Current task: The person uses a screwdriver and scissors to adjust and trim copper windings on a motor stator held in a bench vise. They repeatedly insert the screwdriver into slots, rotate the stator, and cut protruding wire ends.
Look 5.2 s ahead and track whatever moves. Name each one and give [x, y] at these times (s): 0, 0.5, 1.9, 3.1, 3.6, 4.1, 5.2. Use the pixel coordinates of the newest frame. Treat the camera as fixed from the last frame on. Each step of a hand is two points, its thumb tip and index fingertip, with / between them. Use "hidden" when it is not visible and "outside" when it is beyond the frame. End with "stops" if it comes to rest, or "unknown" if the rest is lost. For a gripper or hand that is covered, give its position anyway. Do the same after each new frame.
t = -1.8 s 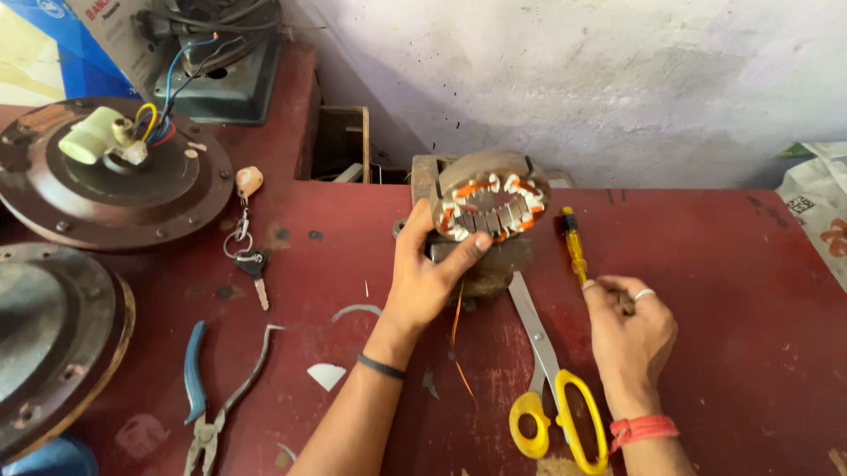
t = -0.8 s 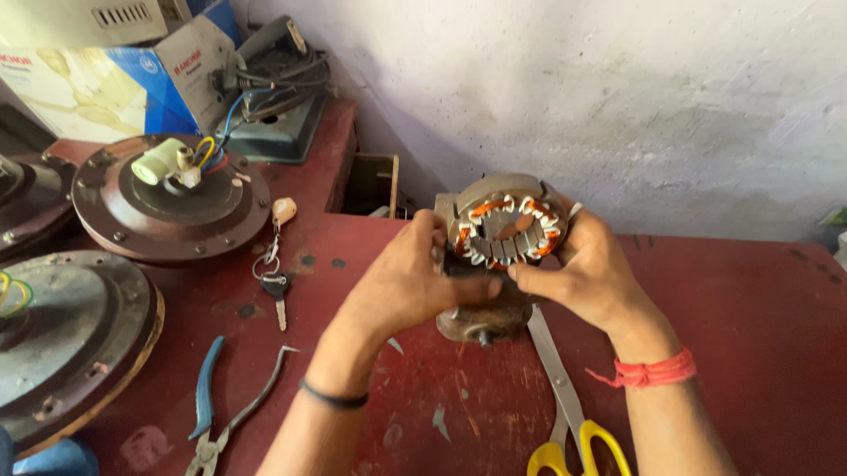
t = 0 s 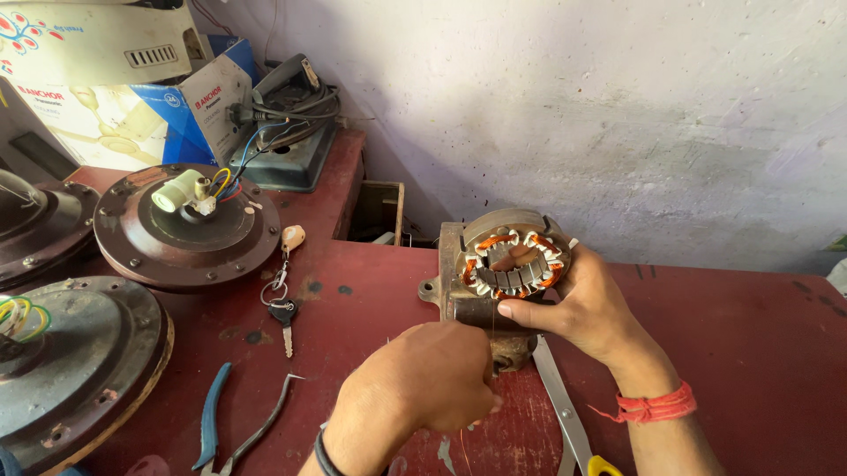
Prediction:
thin copper wire strand: [491, 357] [498, 335] [491, 333] [508, 305] [517, 290] stops
left hand: [489, 403]/[469, 404] [484, 427]/[464, 423] [485, 336]/[477, 342] [505, 294]/[506, 342] [513, 303]/[504, 325] [509, 303]/[496, 331] [513, 295]/[495, 324]
right hand: [504, 309]/[502, 253] [503, 304]/[499, 252] [515, 331]/[499, 316] [542, 300]/[540, 230] [539, 297]/[513, 261] [539, 296]/[518, 260] [546, 293]/[529, 269]

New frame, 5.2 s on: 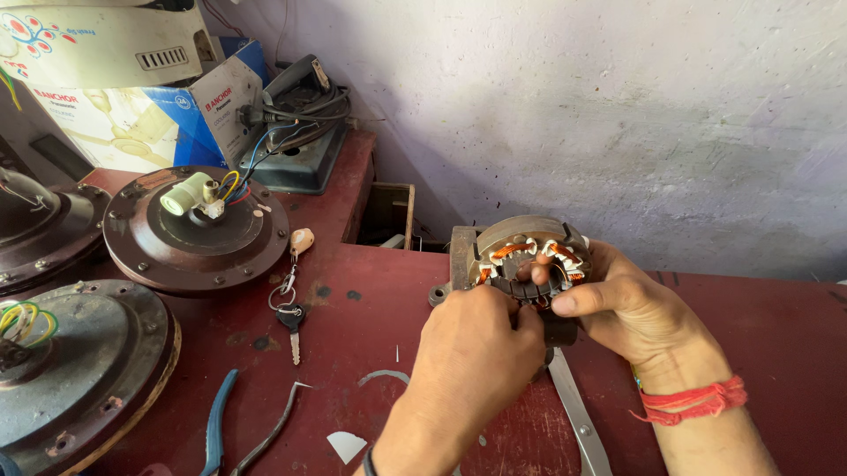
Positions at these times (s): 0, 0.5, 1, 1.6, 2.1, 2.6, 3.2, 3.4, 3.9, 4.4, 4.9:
yellow screwdriver: [639, 370] [639, 370] [639, 370] [639, 370] [639, 370] [639, 370] [639, 370] [639, 370] [639, 370] [639, 370] [713, 273]
thin copper wire strand: [532, 300] [544, 290] [535, 297] [524, 311] [516, 321] [514, 330] [514, 335] [513, 338] [525, 386] stops
left hand: [529, 307]/[510, 337] [532, 367]/[533, 329] [533, 388]/[518, 341] [513, 351]/[493, 366] [514, 375]/[501, 389] [507, 392]/[488, 402] [503, 407]/[489, 413] [496, 413]/[483, 418] [511, 305]/[474, 237] [533, 309]/[519, 266] [535, 306]/[523, 267]
right hand: [564, 305]/[546, 279] [550, 318]/[524, 266] [542, 321]/[518, 268] [549, 328]/[524, 280] [544, 320]/[525, 281] [543, 329]/[523, 283] [535, 320]/[518, 283] [537, 321]/[519, 281] [530, 322]/[514, 280] [625, 298]/[641, 276] [674, 260]/[692, 259]

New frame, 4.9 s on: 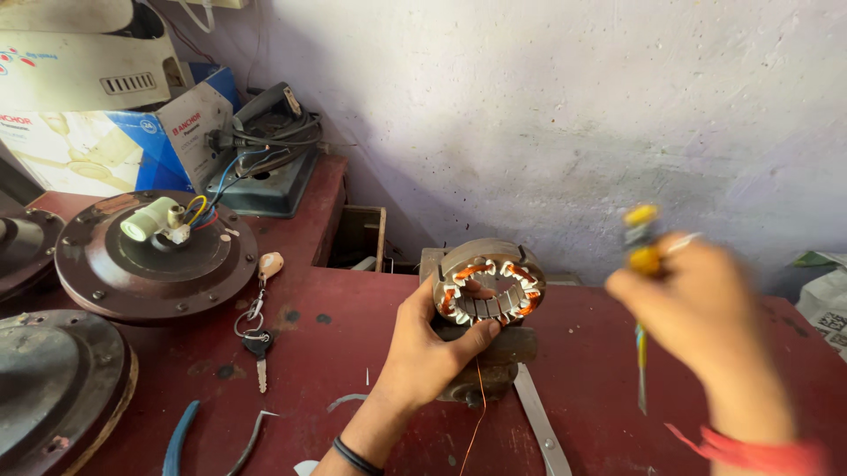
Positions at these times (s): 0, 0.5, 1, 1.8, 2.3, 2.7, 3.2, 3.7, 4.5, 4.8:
motor stator with copper windings: [488, 283] [490, 285] [487, 266] [489, 265] [490, 268] [489, 268] [487, 272] [490, 273] [488, 263] [500, 251]
yellow screwdriver: [643, 294] [547, 384] [486, 415] [494, 430] [501, 426] [501, 420] [524, 424] [534, 423] outside [630, 418]
left hand: [495, 327]/[484, 291] [495, 330]/[483, 291] [492, 314]/[476, 282] [491, 317]/[475, 280] [493, 319]/[476, 282] [492, 319]/[477, 280] [493, 321]/[478, 274] [493, 322]/[480, 279] [493, 316]/[478, 276] [501, 306]/[484, 263]
right hand: [619, 282]/[634, 281] outside/[527, 474] outside outside outside outside [484, 453]/outside outside [736, 404]/[714, 399] [582, 371]/[606, 388]

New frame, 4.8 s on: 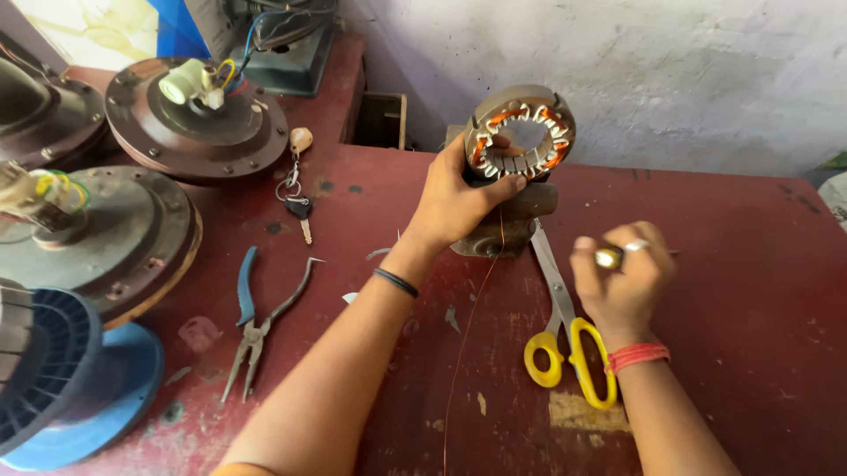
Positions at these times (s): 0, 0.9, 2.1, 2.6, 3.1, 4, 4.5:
motor stator with copper windings: [520, 134] [514, 161] [528, 167] [518, 166] [520, 170] stops
yellow screwdriver: [622, 255] [597, 248] [580, 277] [600, 261] [611, 257] [616, 253] [633, 269]
left hand: [518, 184]/[504, 147] [518, 197]/[510, 159] [517, 210]/[521, 176] [520, 205]/[510, 176] stops
right hand: [585, 241]/[604, 254] [570, 242]/[599, 253] [576, 292]/[575, 251] [593, 276]/[589, 225] [609, 280]/[592, 232] [624, 271]/[622, 264] [641, 288]/[616, 250]

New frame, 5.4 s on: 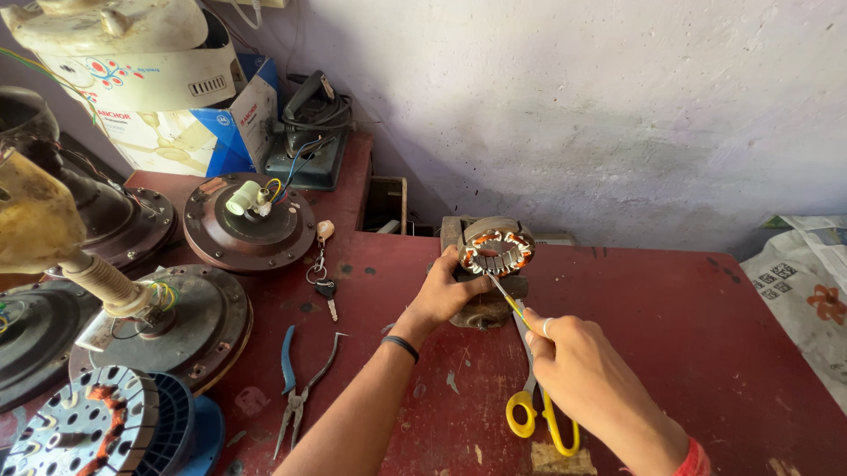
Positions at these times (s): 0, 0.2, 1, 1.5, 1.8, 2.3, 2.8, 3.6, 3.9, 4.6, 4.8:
yellow screwdriver: [532, 328] [528, 327] [510, 313] [665, 241] [690, 206] [563, 156] [493, 185] [480, 174] [480, 168] [474, 185] [476, 209]
left hand: [495, 285]/[494, 258] [493, 285]/[493, 257] [496, 284]/[492, 258] [493, 279]/[492, 254] [500, 279]/[491, 256] [494, 275]/[477, 246] [498, 271]/[477, 243] [498, 274]/[476, 248] [499, 273]/[477, 245] [500, 274]/[481, 244] [499, 274]/[484, 246]
right hand: [528, 331]/[524, 304] [522, 325]/[521, 311] [506, 325]/[500, 298] [716, 272]/[668, 252] [651, 200]/[638, 200] [558, 149]/[550, 165] [486, 202]/[485, 199] [476, 214]/[472, 193] [476, 212]/[473, 190] [471, 219]/[470, 205] [471, 228]/[474, 230]

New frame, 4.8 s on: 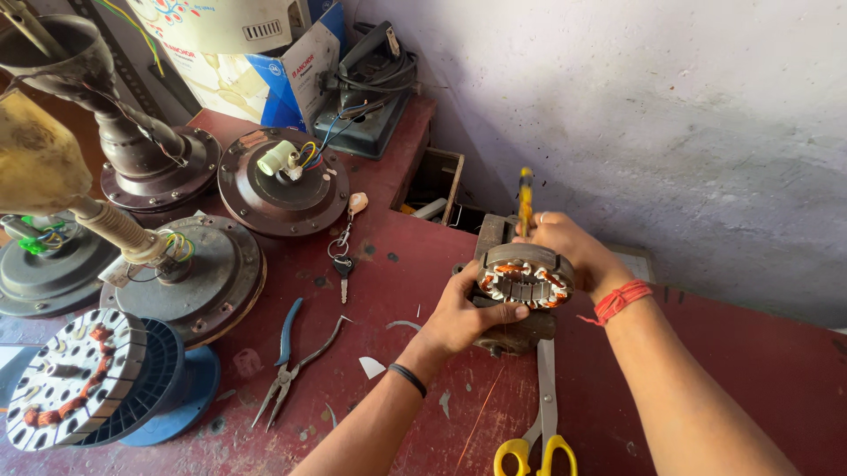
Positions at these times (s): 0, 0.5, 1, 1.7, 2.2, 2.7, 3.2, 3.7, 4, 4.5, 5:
yellow screwdriver: [525, 219] [562, 184] [550, 183] [534, 186] [530, 202] [543, 195] [537, 183] [529, 183] [523, 196] [528, 227] [666, 307]
right hand: [513, 242]/[518, 244] [544, 221]/[550, 204] [532, 229]/[537, 208] [524, 231]/[528, 212] [520, 241]/[523, 225] [531, 229]/[532, 218] [522, 227]/[521, 212] [516, 231]/[518, 215] [510, 240]/[515, 225] [527, 242]/[517, 249] [637, 311]/[641, 309]

